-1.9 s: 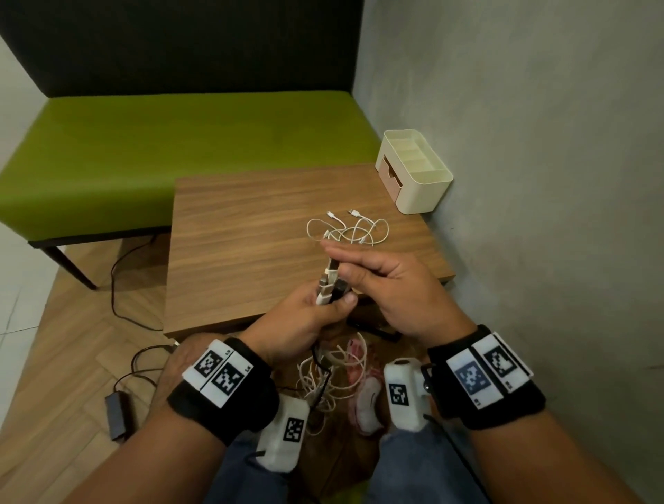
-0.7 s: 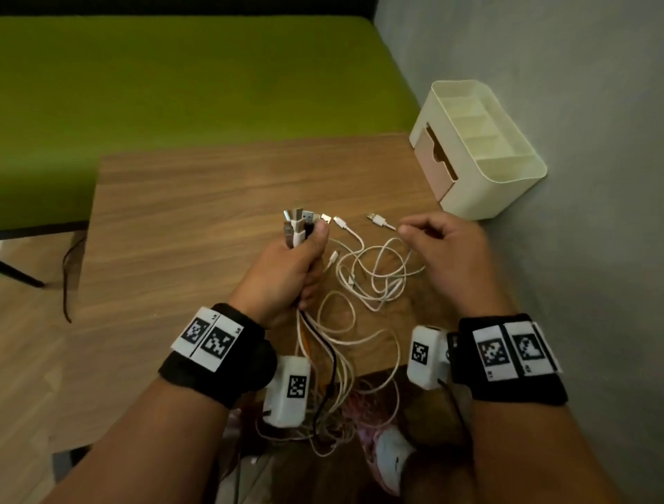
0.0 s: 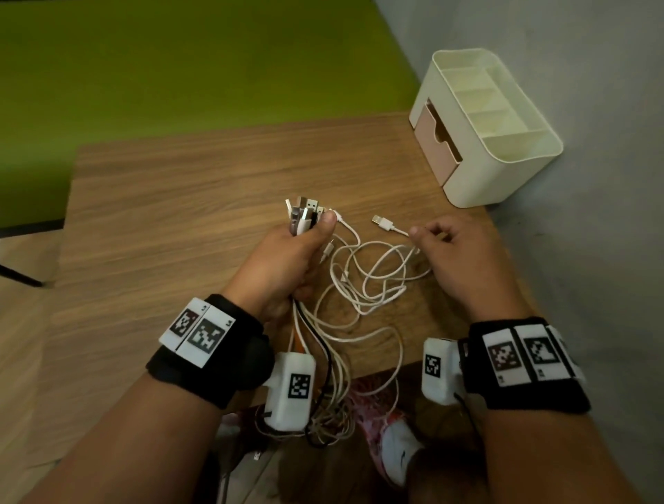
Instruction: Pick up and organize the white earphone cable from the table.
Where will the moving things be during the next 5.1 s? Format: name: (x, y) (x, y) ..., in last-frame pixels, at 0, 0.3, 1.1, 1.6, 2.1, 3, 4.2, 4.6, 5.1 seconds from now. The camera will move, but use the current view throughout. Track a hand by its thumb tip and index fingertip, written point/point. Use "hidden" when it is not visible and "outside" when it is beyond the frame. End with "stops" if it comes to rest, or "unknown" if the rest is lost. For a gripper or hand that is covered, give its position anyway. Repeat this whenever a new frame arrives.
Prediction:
bundle of charging cables: (305, 320) (307, 316) (297, 320) (312, 308) (319, 315) (326, 307) (311, 301) (313, 294) (310, 325)
white USB cable: (376, 272) (377, 272) (373, 270) (364, 278) (369, 286) (361, 297) (365, 279) (353, 274) (358, 264)
left hand: (333, 214)/(312, 240) (345, 232)/(323, 246) (310, 246)/(326, 252) (324, 223)/(333, 231) (354, 237)/(350, 247) (349, 229)/(354, 243) (311, 194)/(297, 222) (280, 177)/(295, 210) (343, 237)/(330, 253)
right hand: (411, 224)/(414, 237) (420, 229)/(422, 250) (380, 234)/(392, 227) (353, 271)/(357, 252) (368, 236)/(353, 257) (345, 267)/(327, 243) (382, 262)/(370, 240) (351, 274)/(351, 277) (359, 241)/(356, 236)

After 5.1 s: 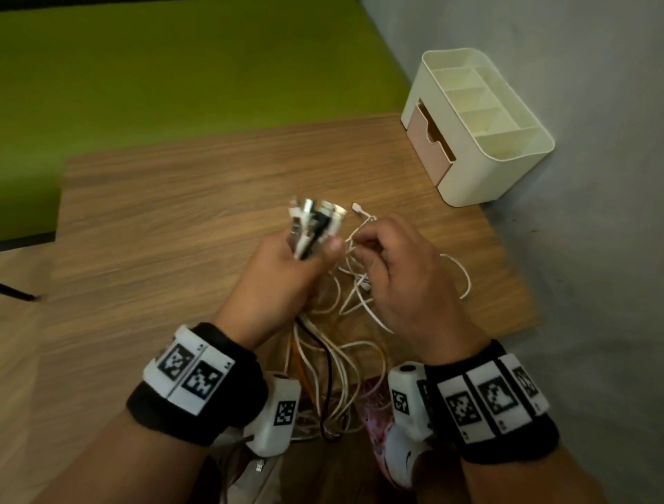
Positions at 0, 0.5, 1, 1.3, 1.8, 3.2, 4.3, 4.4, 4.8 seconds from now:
bundle of charging cables: (310, 333) (282, 314) (279, 320) (303, 336) (270, 322) stops
white USB cable: (357, 268) (361, 236) (352, 231) (349, 278) (370, 225) (375, 215) (362, 195) (360, 195) (382, 217)
left hand: (340, 241)/(328, 259) (290, 216)/(284, 236) (290, 225)/(286, 240) (338, 251)/(340, 250) (294, 239)/(284, 256) (286, 215)/(278, 236) (279, 220)/(271, 238) (278, 220)/(269, 237) (282, 215)/(271, 234)
right hand: (357, 245)/(353, 240) (380, 249)/(375, 241) (363, 239)/(349, 237) (344, 257)/(345, 267) (404, 233)/(397, 234) (421, 221)/(419, 215) (393, 207)/(380, 216) (382, 221)/(374, 227) (392, 252)/(393, 251)

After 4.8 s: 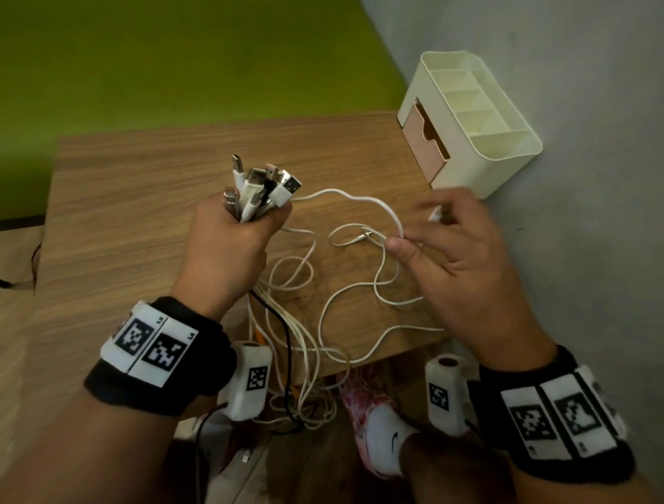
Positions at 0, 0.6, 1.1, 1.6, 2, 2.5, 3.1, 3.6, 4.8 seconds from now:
bundle of charging cables: (271, 308) (289, 331) (320, 341) (325, 341) (310, 327) (299, 317) (299, 315) (298, 322) (308, 306)
white USB cable: (382, 206) (372, 349) (369, 349) (368, 347) (360, 338) (356, 332) (357, 332) (355, 333) hidden
thin white cable: (373, 279) (373, 279) (373, 279) (373, 279) (373, 279) (362, 249) (374, 254) (406, 223) (344, 230)
left hand: (284, 201)/(273, 220) (311, 202)/(312, 217) (334, 238)/(323, 256) (368, 274)/(368, 284) (339, 242)/(322, 259) (323, 231)/(308, 248) (322, 228)/(307, 246) (332, 239)/(329, 262) (304, 187)/(326, 229)
right hand: (391, 239)/(390, 240) (400, 331)/(410, 346) (352, 319)/(341, 293) (357, 254)/(344, 222) (390, 220)/(384, 203) (371, 249)/(376, 250) (388, 232)/(388, 210) (332, 245)/(327, 227) (328, 265)/(330, 268)

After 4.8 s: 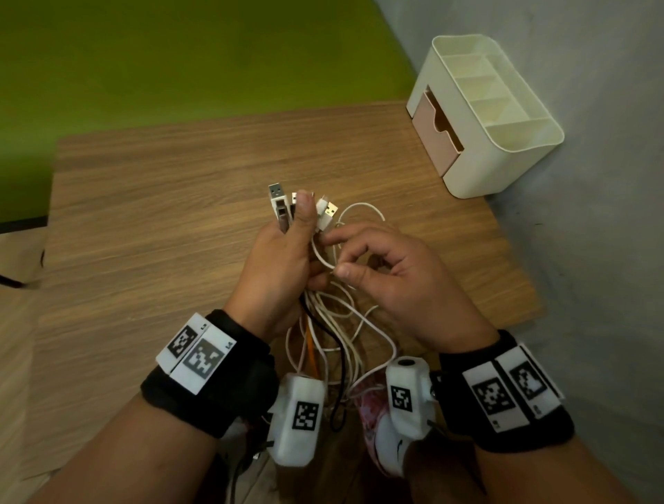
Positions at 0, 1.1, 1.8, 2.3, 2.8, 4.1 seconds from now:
bundle of charging cables: (317, 312) (283, 304) (259, 320) (290, 330) (275, 323) (285, 329)
thin white cable: (355, 234) (358, 258) (361, 248) (368, 273) (343, 255) (354, 269)
left hand: (311, 187)/(335, 231) (300, 208)/(289, 216) (302, 234)/(286, 237) (362, 274)/(339, 270) (344, 242)/(305, 251) (351, 263)/(336, 263)
right hand: (338, 269)/(339, 272) (345, 250)/(355, 258) (390, 237)/(391, 233) (355, 257)/(349, 257) (351, 249)/(348, 267) (343, 262)/(338, 267)

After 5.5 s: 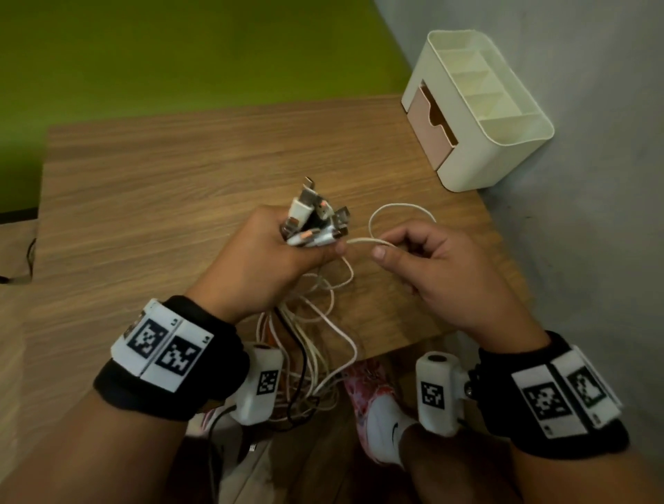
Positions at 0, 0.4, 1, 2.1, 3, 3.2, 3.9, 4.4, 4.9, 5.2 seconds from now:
bundle of charging cables: (289, 316) (324, 340) (332, 316) (379, 324) (412, 355) (414, 369) (380, 351) (370, 333) stops
thin white cable: (373, 239) (397, 311) (454, 291) (416, 364) hidden hidden hidden hidden hidden hidden
left hand: (343, 244)/(328, 253) (393, 274)/(379, 265) (377, 229)/(360, 236) (407, 198)/(382, 222) (464, 297)/(456, 303) (472, 310)/(466, 316) (424, 302)/(404, 295) (418, 299)/(404, 299) (419, 290)/(391, 289) (416, 288)/(391, 300)
right hand: (374, 249)/(373, 252) (405, 290)/(409, 314) (444, 280)/(439, 301) (403, 338)/(383, 335) (451, 277)/(443, 197) (455, 256)/(419, 233) (439, 244)/(401, 212) (413, 230)/(384, 218) (424, 233)/(392, 202) (408, 243)/(378, 224)

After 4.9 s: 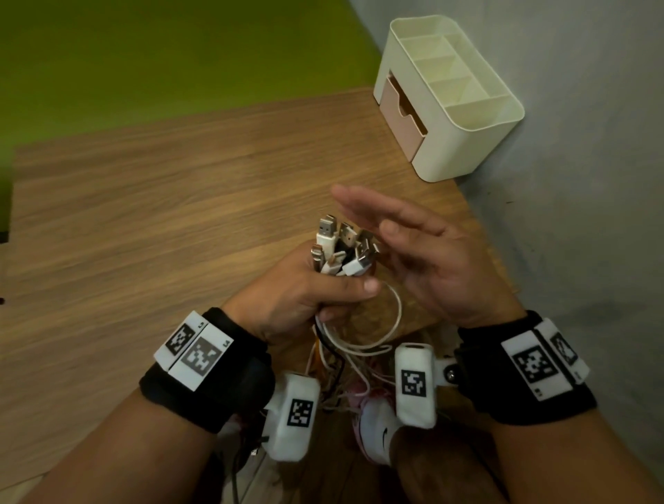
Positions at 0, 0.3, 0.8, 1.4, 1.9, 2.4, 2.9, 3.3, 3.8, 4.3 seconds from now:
bundle of charging cables: (332, 335) (335, 333) (336, 340) (333, 337) (335, 326) (379, 398) outside outside hidden hidden
left hand: (381, 287)/(353, 288) (379, 284)/(357, 298) (388, 296)/(385, 290) (382, 294)/(369, 293) (374, 270)/(364, 268) (434, 232)/(412, 281) unknown
right hand: (379, 228)/(348, 198) (368, 240)/(336, 222) (351, 250)/(325, 239) (363, 233)/(330, 220) (372, 230)/(363, 166) (327, 347)/(327, 250) (388, 418)/(384, 415) (443, 448)/(434, 328) outside outside

